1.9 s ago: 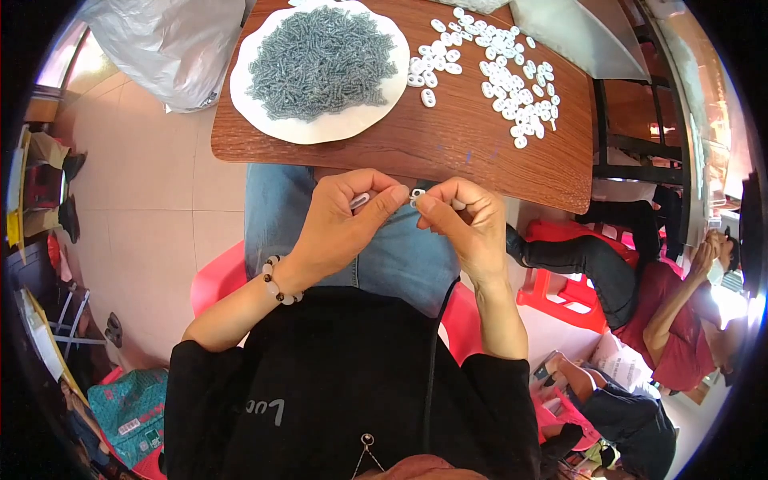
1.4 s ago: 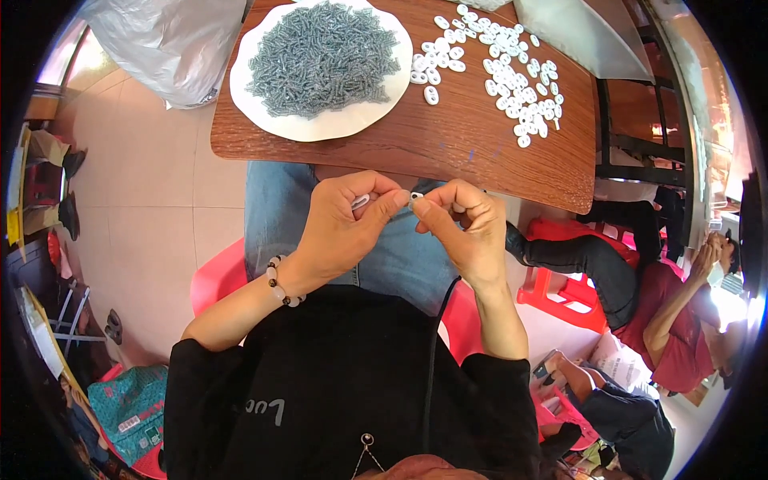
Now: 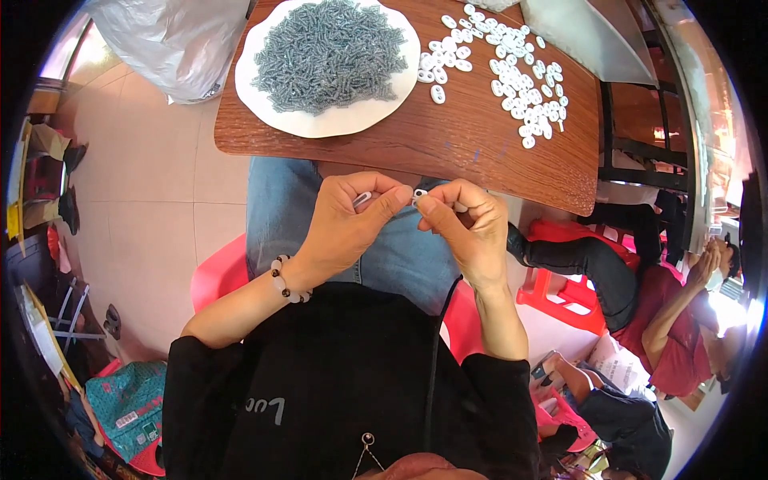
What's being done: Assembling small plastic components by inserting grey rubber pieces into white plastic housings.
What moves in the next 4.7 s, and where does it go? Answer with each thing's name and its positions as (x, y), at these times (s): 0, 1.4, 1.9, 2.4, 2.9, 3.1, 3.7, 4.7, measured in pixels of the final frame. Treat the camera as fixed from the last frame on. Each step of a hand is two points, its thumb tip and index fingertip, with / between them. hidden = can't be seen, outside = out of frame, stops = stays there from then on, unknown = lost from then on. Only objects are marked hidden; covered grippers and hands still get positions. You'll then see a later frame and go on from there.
white plastic slotted insert: (419, 196) (439, 189) (447, 182) (450, 179) (456, 189) (447, 196) (441, 211) (441, 202)
white oval two-hole housing: (361, 199) (384, 196) (410, 200) (434, 212) (444, 221) hidden hidden (409, 185)
small grey spring: hidden (427, 188) (436, 179) (438, 173) (442, 183) (433, 190) (426, 204) (427, 195)
left hand: (406, 196)/(407, 201) (382, 180)/(411, 174) (410, 201)/(430, 185) (417, 206)/(426, 189) (430, 229)/(442, 219) (429, 226)/(441, 222) (419, 223)/(436, 226) (394, 185)/(410, 182)
right hand: (424, 204)/(425, 208) (444, 195)/(442, 201) (451, 189)/(447, 188) (452, 188)/(452, 186) (452, 192)/(461, 189) (442, 200)/(452, 197) (434, 207)/(448, 203) (450, 204)/(449, 209)

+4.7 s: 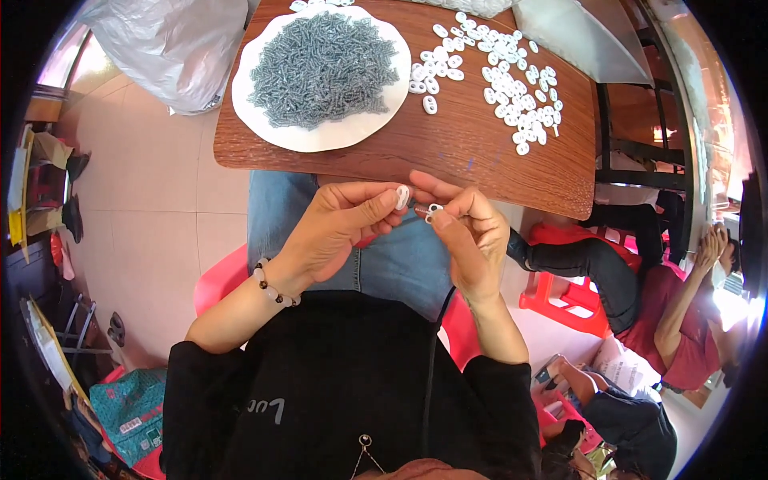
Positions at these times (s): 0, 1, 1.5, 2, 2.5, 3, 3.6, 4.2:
white plastic slotted insert: (433, 212) (423, 209) (419, 211) (422, 219) (419, 235) stops
white oval two-hole housing: (402, 197) (405, 200) (408, 206) (412, 213) (418, 224) stops
left hand: (387, 196)/(404, 194) (389, 201)/(405, 198) (398, 210)/(406, 200) (402, 211)/(413, 208) (406, 224)/(414, 227) (406, 220)/(416, 233) (411, 230)/(420, 232) (410, 228)/(416, 240)
right hand: (441, 215)/(441, 219) (428, 213)/(430, 218) (421, 217)/(424, 224) (419, 227)/(426, 219) (414, 251)/(400, 203) (408, 246)/(404, 203) (410, 241)/(406, 209) (412, 246)/(402, 202)

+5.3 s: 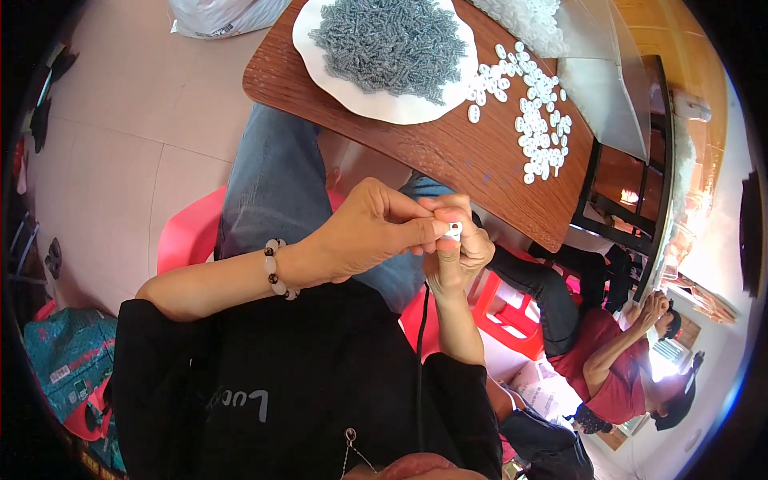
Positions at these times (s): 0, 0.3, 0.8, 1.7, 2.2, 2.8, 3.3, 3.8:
white oval two-hole housing: (454, 229) (450, 228) (446, 212) (443, 203) (443, 202) (678, 125) hidden hidden
left hand: (448, 233)/(451, 232) (442, 228)/(446, 236) (438, 208)/(441, 220) (433, 198)/(438, 207) (435, 199)/(440, 206) (410, 208)/(407, 230) (415, 202)/(407, 226) (422, 194)/(409, 226)
right hand: (446, 241)/(434, 210) (440, 237)/(431, 212) (449, 232)/(438, 183) (468, 224)/(435, 173) (441, 214)/(435, 174) (671, 116)/(678, 114) (562, 94)/(560, 97) (525, 77)/(527, 68)

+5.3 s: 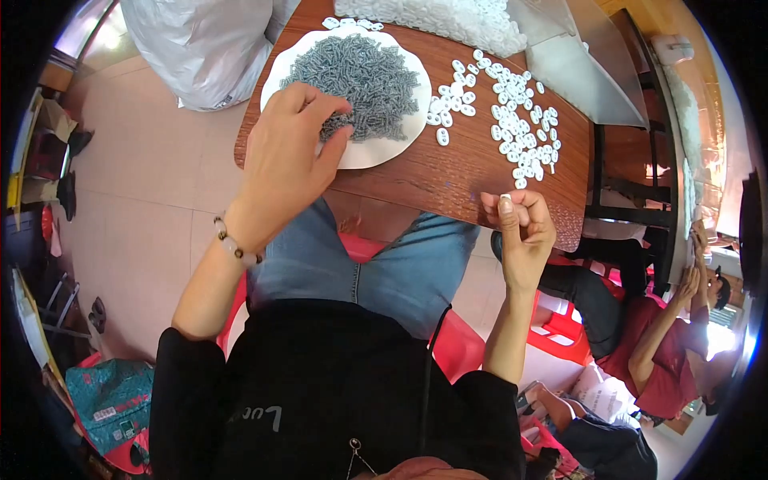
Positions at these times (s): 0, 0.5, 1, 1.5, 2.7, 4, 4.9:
white plastic slotted insert: (505, 198) (476, 206) (468, 197) (459, 183) hidden hidden hidden
left hand: (340, 125)/(342, 106) (354, 117)/(347, 114) (351, 93)/(354, 91) (374, 90)/(383, 97) (349, 92)/(353, 96) (421, 199)/(420, 211) (416, 203)/(416, 208)
right hand: (505, 201)/(505, 200) (476, 206)/(480, 207) (469, 203)/(472, 196) (467, 186)/(465, 176) (392, 103)/(399, 100) (441, 219)/(449, 214) (430, 217)/(430, 213)

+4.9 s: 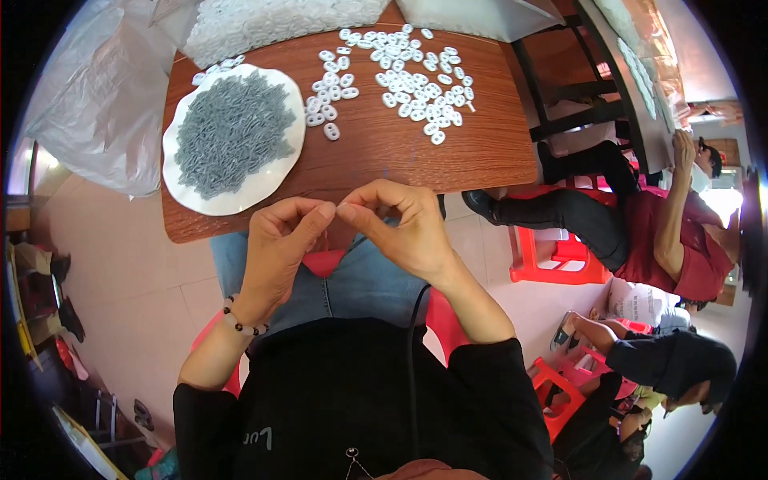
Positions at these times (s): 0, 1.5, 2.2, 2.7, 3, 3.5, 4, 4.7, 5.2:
left hand: (326, 208)/(332, 212) (334, 205)/(343, 212) (339, 212)/(342, 216) (341, 217)/(343, 219) (339, 216)/(341, 217) (334, 207)/(346, 219) (336, 207)/(339, 217) (336, 210)/(338, 222) (339, 214)/(338, 223)
right hand: (347, 215)/(350, 210) (358, 214)/(362, 217) (357, 215)/(359, 219) (355, 223)/(359, 226) (353, 220)/(358, 223) (359, 211)/(359, 216) (359, 212)/(361, 216) (356, 215)/(358, 219) (354, 219)/(358, 222)

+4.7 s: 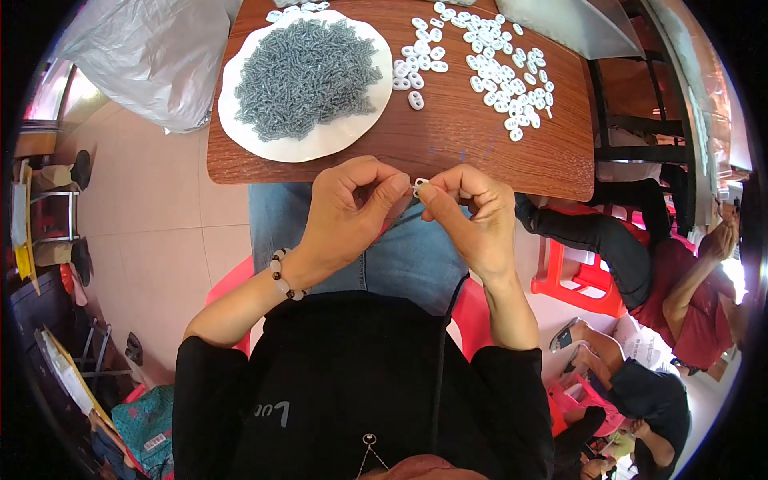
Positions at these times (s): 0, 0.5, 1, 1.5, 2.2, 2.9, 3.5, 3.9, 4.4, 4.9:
white plastic slotted insert: (420, 185) (416, 188) (422, 181) (451, 154) (460, 153) (468, 151) (447, 143) (409, 125) (452, 158) (452, 168)
white oval two-hole housing: (464, 193) (464, 192) (463, 191) (484, 171) (491, 169) hidden hidden hidden hidden hidden
left hand: (405, 182)/(403, 195) (405, 187)/(402, 196) (398, 173)/(405, 196) (378, 148)/(399, 155) (406, 216)/(406, 225) (299, 89)/(296, 69) (293, 69)/(291, 72) (308, 53)/(318, 75) (438, 132)/(441, 162) (443, 148)/(443, 171)
right hand: (426, 192)/(426, 196) (422, 195)/(424, 199) (426, 187)/(424, 194) (459, 159)/(450, 164) (467, 156)/(459, 163) (476, 153)/(471, 160) (454, 146)/(451, 154) (417, 132)/(411, 139) (458, 164)/(459, 177) (460, 176)/(456, 181)

